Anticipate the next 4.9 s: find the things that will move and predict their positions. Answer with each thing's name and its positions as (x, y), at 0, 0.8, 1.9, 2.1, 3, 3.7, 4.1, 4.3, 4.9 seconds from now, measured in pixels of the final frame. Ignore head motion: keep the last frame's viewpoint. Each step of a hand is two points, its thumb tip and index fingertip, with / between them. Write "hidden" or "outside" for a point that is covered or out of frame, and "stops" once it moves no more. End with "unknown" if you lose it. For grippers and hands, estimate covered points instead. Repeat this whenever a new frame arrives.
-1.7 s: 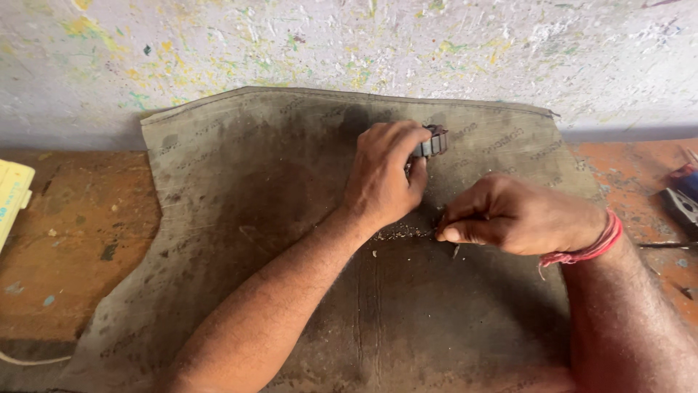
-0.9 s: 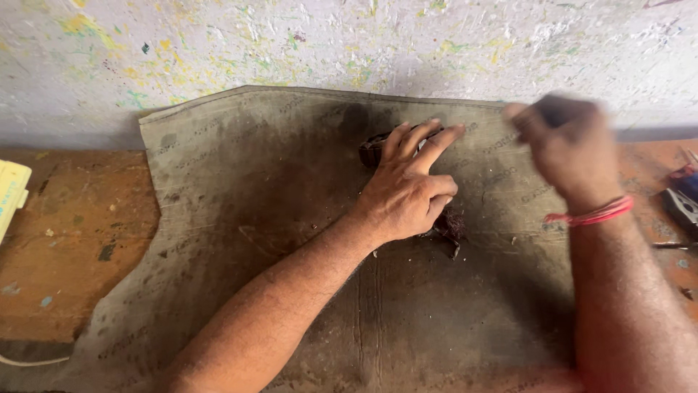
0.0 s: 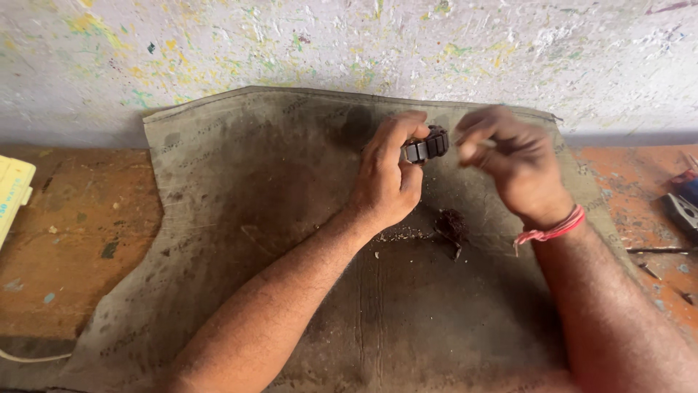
left hand: (406, 161)/(421, 130) (401, 162)/(419, 120) (408, 161)/(430, 124) (409, 160)/(427, 119) (417, 164)/(435, 112) (411, 164)/(432, 114) (410, 160)/(425, 107) (410, 163)/(425, 110) (412, 163)/(431, 112)
right hand: (462, 146)/(463, 150) (439, 162)/(440, 170) (452, 135)/(463, 134) (443, 145)/(450, 141) (499, 108)/(494, 118) (438, 180)/(436, 175) (477, 115)/(466, 122) (499, 107)/(478, 128) (504, 97)/(482, 114)

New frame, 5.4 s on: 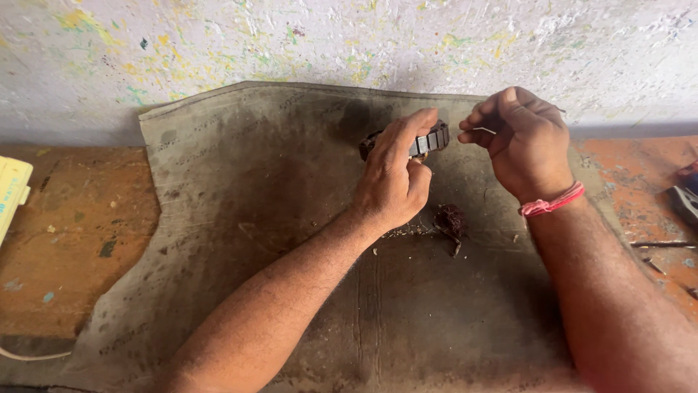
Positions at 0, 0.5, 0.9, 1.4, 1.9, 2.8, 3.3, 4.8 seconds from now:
dark round slotted motor stator: (406, 143) (405, 144) (407, 145) (409, 144) (410, 145) (407, 144) (402, 141) (420, 136)
tangled ball of copper wire: (450, 219) (450, 219) (450, 219) (450, 219) (450, 219) (450, 219) (450, 219) (435, 123)
left hand: (411, 162)/(429, 111) (412, 165)/(430, 112) (412, 164)/(432, 113) (409, 160)/(428, 108) (407, 160)/(426, 107) (419, 161)/(433, 111) (430, 167)/(448, 136) (417, 136)/(410, 142)
right hand: (512, 89)/(490, 107) (493, 89)/(475, 91) (469, 136)/(465, 156) (436, 172)/(432, 171) (474, 164)/(481, 166) (474, 132)/(478, 102) (486, 186)/(482, 196) (482, 215)/(461, 216)

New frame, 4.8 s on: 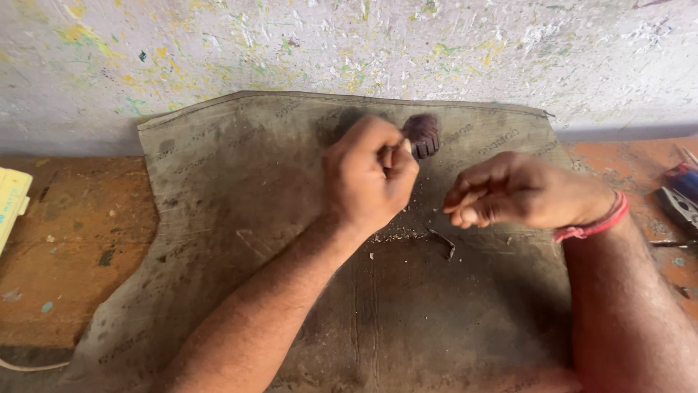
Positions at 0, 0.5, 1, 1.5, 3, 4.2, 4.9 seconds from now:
tangled ball of copper wire: (422, 128) (457, 156) (526, 131) (435, 145) (466, 141) hidden hidden
left hand: (405, 141)/(398, 147) (430, 163)/(424, 166) (438, 152)/(437, 147) (428, 150)/(433, 132) (450, 169)/(450, 164) (408, 155)/(410, 139) (409, 154)/(411, 139)
right hand: (471, 217)/(452, 218) (495, 156)/(452, 149) (494, 131)/(500, 125) (545, 160)/(506, 138) (473, 149)/(444, 126) (467, 158)/(471, 171) (433, 178)/(440, 169)

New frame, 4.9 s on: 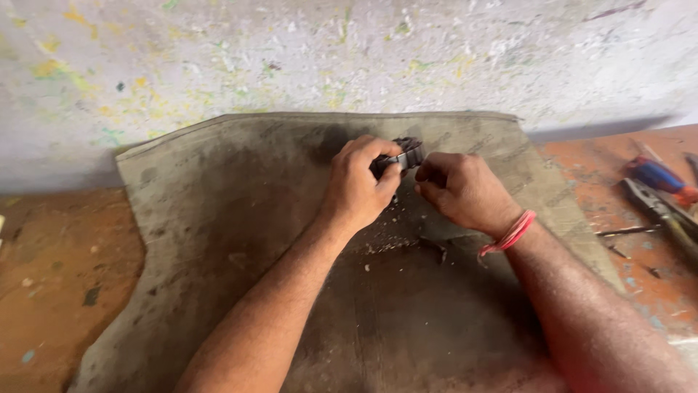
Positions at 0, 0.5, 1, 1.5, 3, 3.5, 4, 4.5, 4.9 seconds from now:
tangled ball of copper wire: hidden (434, 185) hidden hidden (471, 206) (471, 206) (471, 206) (466, 207) (446, 202)
right hand: (418, 186)/(425, 177) (429, 132)/(438, 137) (453, 220)/(457, 218) (417, 179)/(429, 182) (481, 114)/(467, 124) (431, 162)/(441, 170) (440, 133)/(447, 136) (473, 161)/(469, 167) (472, 116)/(473, 136)

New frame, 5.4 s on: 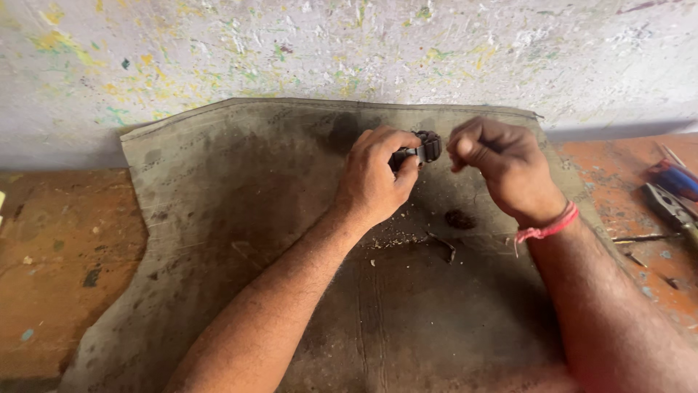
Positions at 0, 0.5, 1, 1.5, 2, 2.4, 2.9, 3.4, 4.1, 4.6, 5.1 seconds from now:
tangled ball of copper wire: (459, 219) (478, 209) (475, 211) (472, 217) (472, 214) (471, 212) (475, 212) (471, 211) (466, 212) stops
right hand: (458, 144)/(450, 149) (476, 125)/(469, 141) (449, 153)/(452, 149) (440, 182)/(439, 178) (436, 188)/(427, 180) (458, 149)/(450, 148) (448, 153)/(453, 146) (446, 117)/(448, 117) (438, 170)/(447, 177) (446, 137)/(440, 135) (482, 109)/(469, 122)

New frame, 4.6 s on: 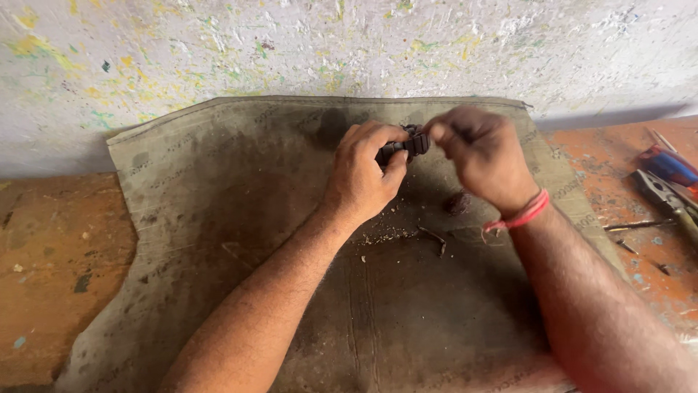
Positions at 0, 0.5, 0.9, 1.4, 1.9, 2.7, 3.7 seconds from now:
tangled ball of copper wire: (458, 203) (456, 202) (457, 200) (449, 201) (449, 200) (450, 202) (447, 188)
right hand: (434, 130)/(428, 128) (470, 100)/(457, 114) (450, 131)/(448, 148) (443, 135)/(436, 138) (458, 117)/(449, 129) (450, 132)/(460, 132) (528, 96)/(530, 116)

